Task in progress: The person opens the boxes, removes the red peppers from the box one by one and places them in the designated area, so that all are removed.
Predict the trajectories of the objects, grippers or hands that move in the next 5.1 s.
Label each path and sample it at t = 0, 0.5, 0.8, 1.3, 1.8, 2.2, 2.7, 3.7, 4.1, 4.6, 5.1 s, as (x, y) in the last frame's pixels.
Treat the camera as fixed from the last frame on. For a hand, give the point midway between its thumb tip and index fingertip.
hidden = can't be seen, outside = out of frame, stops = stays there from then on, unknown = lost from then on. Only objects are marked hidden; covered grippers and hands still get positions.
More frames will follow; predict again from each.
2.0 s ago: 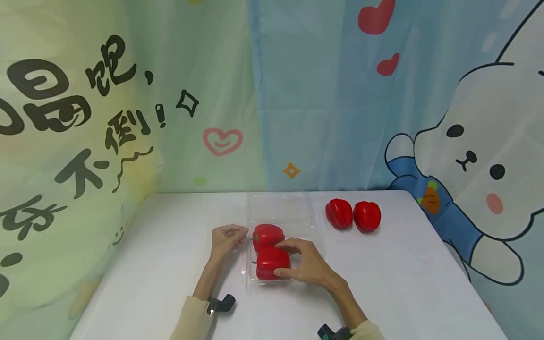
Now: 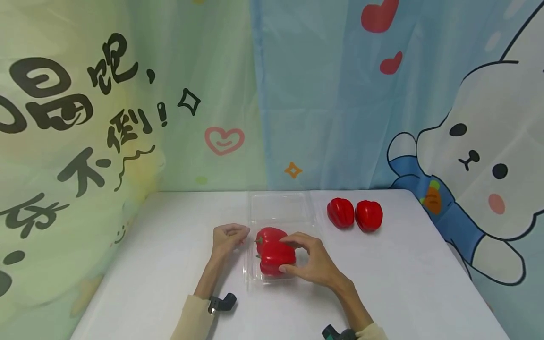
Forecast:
red bell pepper: (277, 259) (281, 255) (283, 252) (286, 250) (290, 247) (293, 245) (299, 242) (311, 237) (315, 236) (321, 233) (326, 232)
right hand: (285, 251) (290, 249) (292, 246) (295, 245) (299, 242) (302, 241) (308, 238) (321, 234) (325, 233) (332, 231) (337, 232)

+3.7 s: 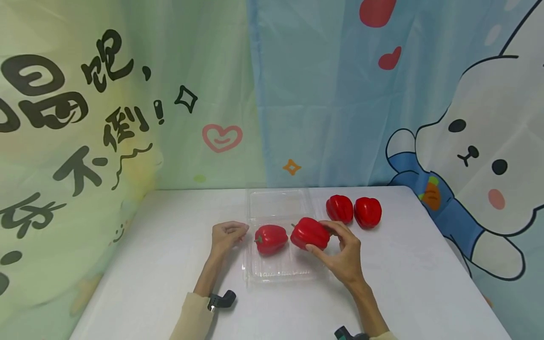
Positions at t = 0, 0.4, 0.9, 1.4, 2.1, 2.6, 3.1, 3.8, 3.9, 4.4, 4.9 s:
red bell pepper: (310, 234) (314, 234) (320, 231) (325, 230) (330, 230) (334, 231) (338, 231) (345, 233) (346, 234) (349, 237) (349, 238)
right hand: (320, 231) (324, 230) (331, 228) (336, 229) (340, 230) (343, 229) (348, 228) (355, 230) (356, 230) (358, 233) (357, 236)

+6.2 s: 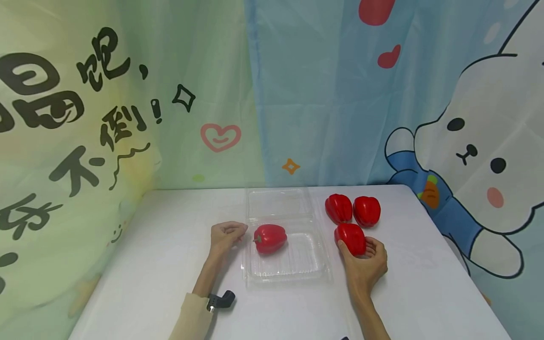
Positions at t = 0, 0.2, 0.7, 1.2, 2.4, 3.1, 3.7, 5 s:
right hand: (359, 237) (359, 237) (358, 237) (358, 240) (357, 234) (331, 231) (311, 231) (289, 231)

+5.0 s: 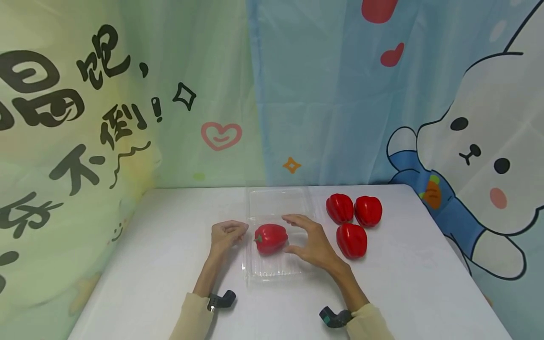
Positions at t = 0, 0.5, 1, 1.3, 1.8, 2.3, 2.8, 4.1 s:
right hand: (289, 231) (285, 232) (279, 233) stops

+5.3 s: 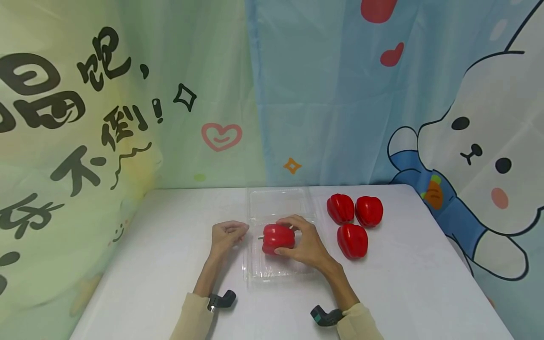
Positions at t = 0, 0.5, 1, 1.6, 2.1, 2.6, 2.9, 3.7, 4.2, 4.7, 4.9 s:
red bell pepper: (279, 239) (280, 238) (280, 238) (282, 237) (285, 236) (287, 236) (288, 235) (292, 235) (296, 233) (300, 231) (302, 231)
right hand: (282, 234) (283, 233) (284, 233) (286, 232) (289, 232) (291, 232) (292, 231) (296, 231) (300, 229) (304, 228) (306, 227)

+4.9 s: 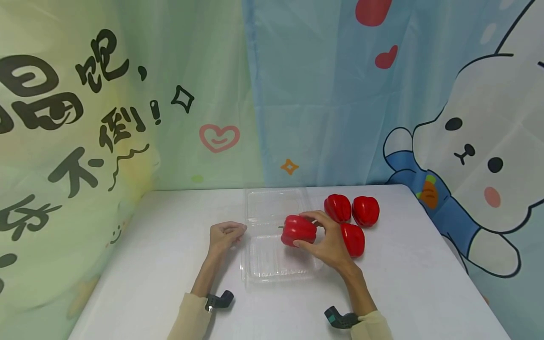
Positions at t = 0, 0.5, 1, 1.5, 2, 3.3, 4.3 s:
red bell pepper: (299, 230) (306, 229) (313, 228) (318, 229) (323, 229) (338, 228) (354, 229)
right hand: (303, 227) (310, 225) (318, 225) (324, 225) (329, 225) (344, 224) (360, 222)

